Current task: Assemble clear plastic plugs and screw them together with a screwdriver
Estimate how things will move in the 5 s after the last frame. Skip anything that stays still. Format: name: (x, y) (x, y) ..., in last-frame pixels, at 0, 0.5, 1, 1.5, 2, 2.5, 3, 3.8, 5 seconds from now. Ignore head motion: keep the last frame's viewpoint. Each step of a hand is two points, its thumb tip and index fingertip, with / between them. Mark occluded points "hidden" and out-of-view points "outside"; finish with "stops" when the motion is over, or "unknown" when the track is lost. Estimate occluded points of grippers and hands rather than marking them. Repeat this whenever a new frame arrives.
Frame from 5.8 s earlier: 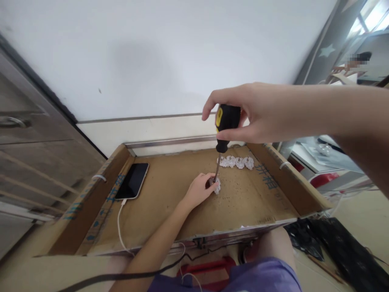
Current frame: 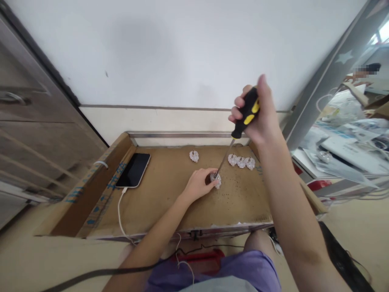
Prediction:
right hand: (255, 74)/(244, 99) (226, 111)/(220, 105) (239, 131)/(231, 116) (237, 127)/(231, 114) (227, 122)/(222, 112) (232, 127)/(222, 116) (235, 124)/(222, 111) (235, 129)/(222, 112) (243, 126)/(215, 110)

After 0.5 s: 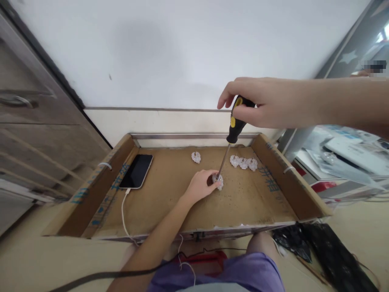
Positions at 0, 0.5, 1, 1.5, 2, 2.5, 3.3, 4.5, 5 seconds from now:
black and yellow screwdriver: (233, 134) (241, 138) (244, 137) (235, 135) (234, 135) (237, 135) (237, 134) (238, 134) (235, 138)
right hand: (229, 114)/(222, 108) (242, 134)/(233, 119) (240, 129)/(233, 116) (229, 125)/(224, 114) (234, 130)/(224, 119) (238, 127)/(224, 113) (238, 131)/(224, 114) (246, 129)/(218, 113) (246, 132)/(221, 120)

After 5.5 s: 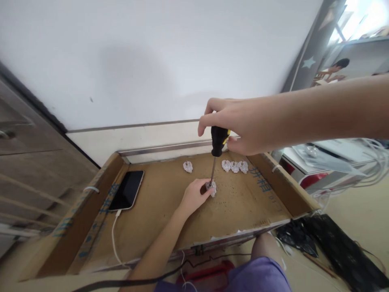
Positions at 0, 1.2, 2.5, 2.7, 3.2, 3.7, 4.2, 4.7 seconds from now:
black and yellow screwdriver: (217, 149) (222, 134) (237, 151) (236, 152) (231, 149) (240, 167) (235, 189) (239, 192)
clear plastic plug: (211, 188) (212, 188) (212, 188) (212, 188) (200, 181) (204, 188) (204, 190) (203, 193)
left hand: (212, 189)/(213, 182) (203, 179)/(204, 176) (150, 177)/(136, 169) (202, 183)/(200, 169) (206, 184)/(201, 172) (211, 193)/(206, 184) (187, 172)/(187, 169) (193, 177)/(195, 174)
right hand: (226, 143)/(202, 133) (238, 125)/(219, 128) (247, 150)/(229, 148) (249, 147)/(241, 142) (227, 158)/(228, 139) (247, 174)/(249, 168) (237, 197)/(239, 188) (203, 192)/(206, 187)

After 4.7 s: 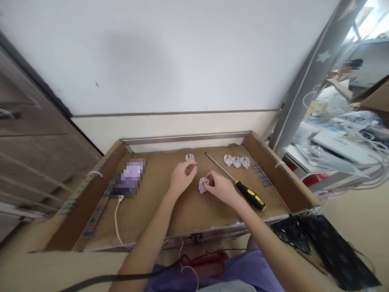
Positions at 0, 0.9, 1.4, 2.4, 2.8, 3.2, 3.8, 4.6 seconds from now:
clear plastic plug: (204, 185) (208, 177) (207, 179) (207, 180) (207, 180) (207, 180) (207, 180) (214, 180)
clear plastic plug cover: hidden hidden hidden (207, 165) (210, 165) (209, 166) (213, 163) (222, 179)
left hand: (194, 168)/(196, 165) (207, 184)/(206, 175) (212, 187)/(205, 170) (204, 167)/(204, 164) (203, 169)/(204, 168) (200, 168)/(200, 169) (197, 167)/(198, 165) (218, 182)/(218, 182)
right hand: (203, 184)/(207, 179) (206, 179)/(209, 171) (205, 175)/(207, 173) (207, 166)/(208, 163) (208, 165)/(209, 162) (208, 164)/(208, 162) (216, 161)/(217, 158) (231, 182)/(233, 169)

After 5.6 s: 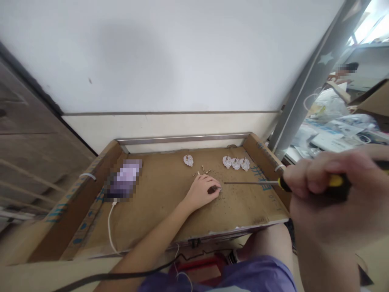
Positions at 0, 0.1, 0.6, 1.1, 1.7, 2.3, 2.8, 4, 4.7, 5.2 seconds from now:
black and yellow screwdriver: (295, 183) (293, 181) (291, 177) (263, 145) (263, 152) (275, 155) (270, 151) (266, 150) (247, 147) (247, 153)
right hand: (335, 152)/(341, 173) (301, 153)/(309, 171) (300, 148)/(302, 168) (260, 126)/(271, 117) (272, 125)/(268, 132) (288, 124)/(290, 129) (284, 124)/(286, 129) (268, 155)/(270, 140) (231, 138)/(245, 131) (236, 140)/(240, 128)

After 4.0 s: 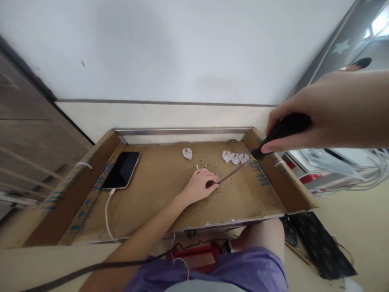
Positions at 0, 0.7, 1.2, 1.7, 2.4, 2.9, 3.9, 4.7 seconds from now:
black and yellow screwdriver: (267, 145) (248, 141) (247, 147) (245, 144) (241, 144) (244, 144) (247, 147) (247, 147)
right hand: (270, 149)/(273, 134) (231, 130)/(247, 124) (237, 132)/(243, 118) (236, 137)/(229, 113) (230, 132)/(221, 112) (228, 139)/(229, 122) (247, 146)/(256, 131) (249, 146)/(255, 141)

